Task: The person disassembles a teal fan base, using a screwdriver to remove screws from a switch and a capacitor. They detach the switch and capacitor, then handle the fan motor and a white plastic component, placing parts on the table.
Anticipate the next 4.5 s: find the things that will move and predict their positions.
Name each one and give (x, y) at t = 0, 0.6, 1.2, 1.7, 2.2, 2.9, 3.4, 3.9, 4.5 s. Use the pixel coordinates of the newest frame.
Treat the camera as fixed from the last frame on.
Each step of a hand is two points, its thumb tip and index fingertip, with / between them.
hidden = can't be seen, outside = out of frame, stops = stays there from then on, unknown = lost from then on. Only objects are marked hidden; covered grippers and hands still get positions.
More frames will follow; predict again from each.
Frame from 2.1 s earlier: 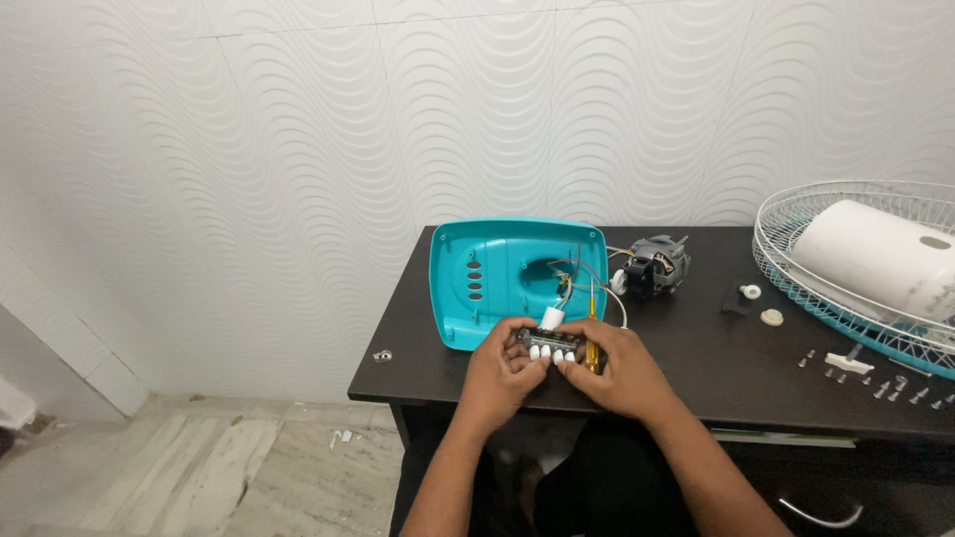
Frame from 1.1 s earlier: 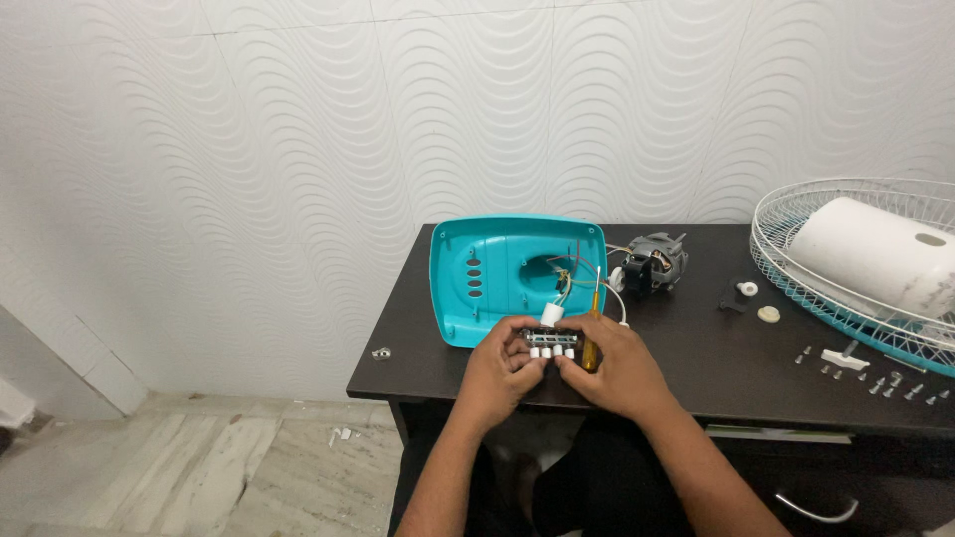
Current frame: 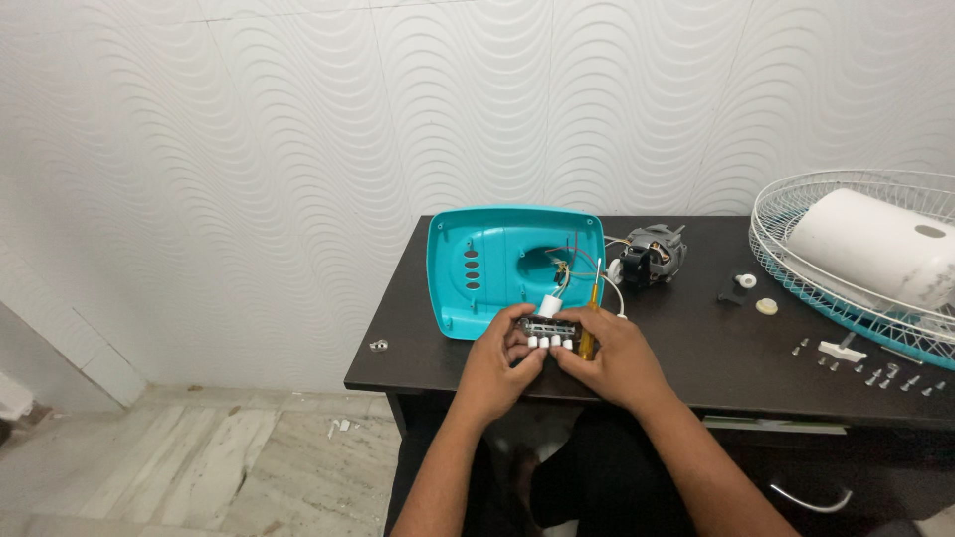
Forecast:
left hand: (542, 352)/(535, 307) (537, 349)/(532, 310) (543, 352)/(532, 318) (532, 355)/(531, 314) (542, 349)/(527, 302) (544, 350)/(517, 311) (538, 348)/(518, 317) stops

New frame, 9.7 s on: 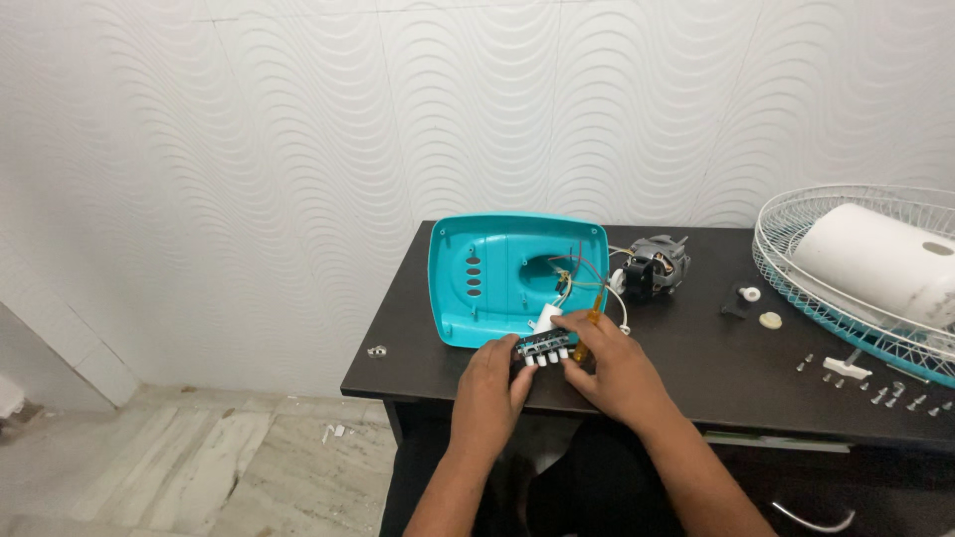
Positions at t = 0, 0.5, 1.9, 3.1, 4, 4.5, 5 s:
four-button fan switch: (545, 346) (542, 347) (546, 347) (642, 312) hidden hidden hidden
yellow screwdriver: (592, 318) (591, 324) (597, 324) (684, 320) (669, 315) (633, 318) (650, 325)
teal fan base: (516, 279) (516, 279) (516, 279) (516, 279) (516, 279) (504, 277) (494, 277)
left hand: (533, 368)/(513, 337) (533, 373)/(511, 333) (540, 369)/(511, 322) (536, 371)/(527, 352) (489, 343)/(452, 308) (455, 325)/(430, 311) (422, 314)/(400, 296)
right hand: (567, 363)/(556, 318) (562, 363)/(559, 329) (552, 370)/(565, 334) (634, 320)/(663, 304) (630, 298)/(649, 308) (614, 299)/(620, 305) (615, 311)/(634, 313)

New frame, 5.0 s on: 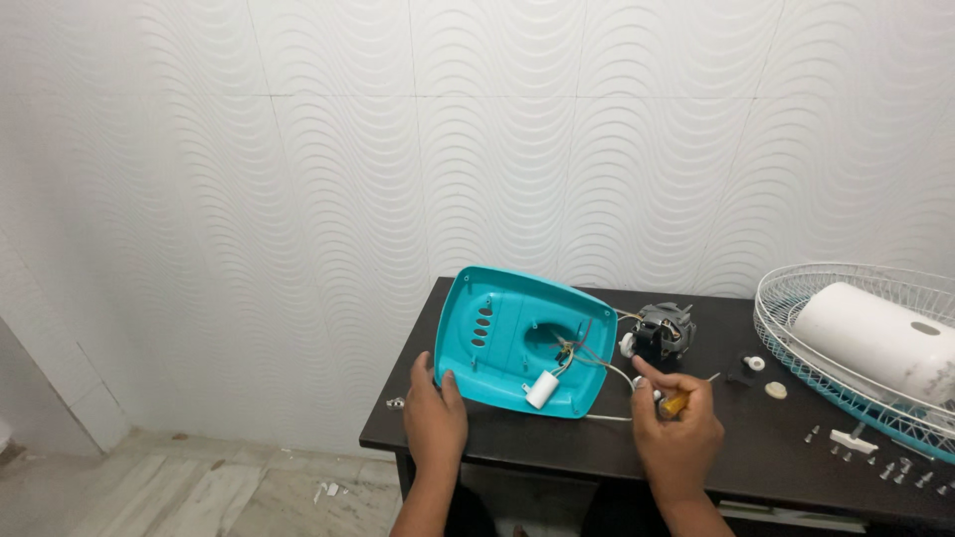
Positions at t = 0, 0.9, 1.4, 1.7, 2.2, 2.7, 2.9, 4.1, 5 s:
yellow screwdriver: (679, 400) (633, 384) (626, 390) (626, 393) (659, 406) (628, 396) (640, 383) (675, 384) (679, 380)
teal fan base: (524, 342) (555, 310) (548, 310) (553, 311) (571, 322) (574, 320) (571, 321) (563, 303) (557, 303)
left hand: (447, 374)/(425, 355) (480, 354)/(452, 276) (483, 330)/(461, 289) (493, 350)/(497, 335) (501, 340)/(489, 338) (529, 368)/(511, 350) (536, 391)/(515, 349) (558, 418)/(528, 322) (565, 417)/(548, 352)
right hand: (643, 382)/(662, 386) (602, 384)/(632, 373) (593, 397)/(608, 392) (601, 385)/(609, 383) (650, 380)/(651, 379) (612, 384)/(609, 389) (663, 369)/(640, 376) (664, 371)/(658, 367) (674, 371)/(670, 370)

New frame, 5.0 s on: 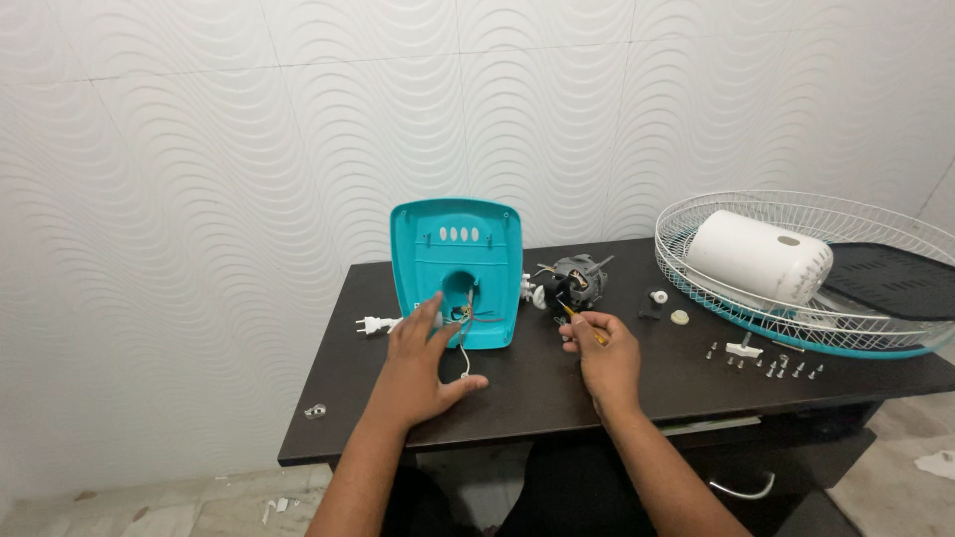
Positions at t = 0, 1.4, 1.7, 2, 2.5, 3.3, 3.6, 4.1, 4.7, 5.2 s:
yellow screwdriver: (585, 325) (589, 318) (605, 312) (580, 298) (562, 254) (566, 258) (568, 262) (552, 257) (540, 250) (555, 272)
teal fan base: (457, 273) (439, 262) (439, 262) (439, 262) (426, 258) (425, 261) (419, 262) (419, 240) (440, 225) (440, 225)
grey fan motor: (571, 285) (571, 285) (571, 285) (571, 285) (561, 277) (549, 283) (548, 288) (529, 288) (517, 289) (525, 304)
left hand: (483, 384)/(458, 324) (423, 348)/(416, 329) (423, 346)/(415, 326) (439, 351)/(410, 321) (437, 343)/(402, 318) (438, 346)/(402, 320) (445, 346)/(401, 310) (427, 331)/(390, 273) (422, 256)/(387, 230) (419, 275)/(398, 256)
right hand: (579, 318)/(577, 317) (576, 325)/(588, 306) (585, 323)/(614, 300) (575, 309)/(591, 282) (532, 291)/(572, 243) (526, 295)/(577, 246) (525, 304)/(579, 252) (506, 311)/(559, 249) (490, 317)/(547, 240) (532, 297)/(549, 273)

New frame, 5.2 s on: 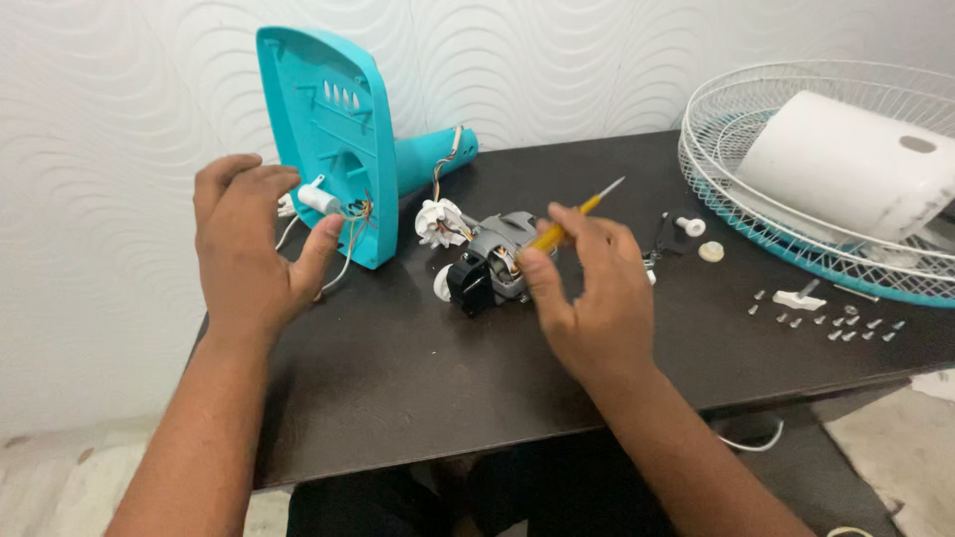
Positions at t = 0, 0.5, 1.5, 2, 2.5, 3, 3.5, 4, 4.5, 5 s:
yellow screwdriver: (570, 222) (673, 318) (629, 335) (629, 335) (629, 335) (629, 335) (629, 335) hidden hidden hidden
grey fan motor: (492, 263) (492, 263) (492, 263) (492, 263) (492, 263) (492, 263) (492, 263) (512, 277) (506, 269) (514, 271)
white oscillation knob with black cover: (679, 231) (679, 231) (679, 231) (686, 240) (689, 207) (669, 222) (553, 264) (520, 292) (519, 288) (513, 293)
left hand: (339, 217)/(297, 187) (465, 287)/(433, 243) outside/(547, 497) outside unknown
right hand: (526, 256)/(554, 214) (688, 327)/(658, 339) (667, 278)/(665, 266) (704, 253)/(713, 231) (706, 222)/(714, 201) (706, 245)/(716, 222) (587, 276)/(596, 259) (541, 306)/(548, 290) (541, 308)/(545, 292) (528, 321)/(532, 300)

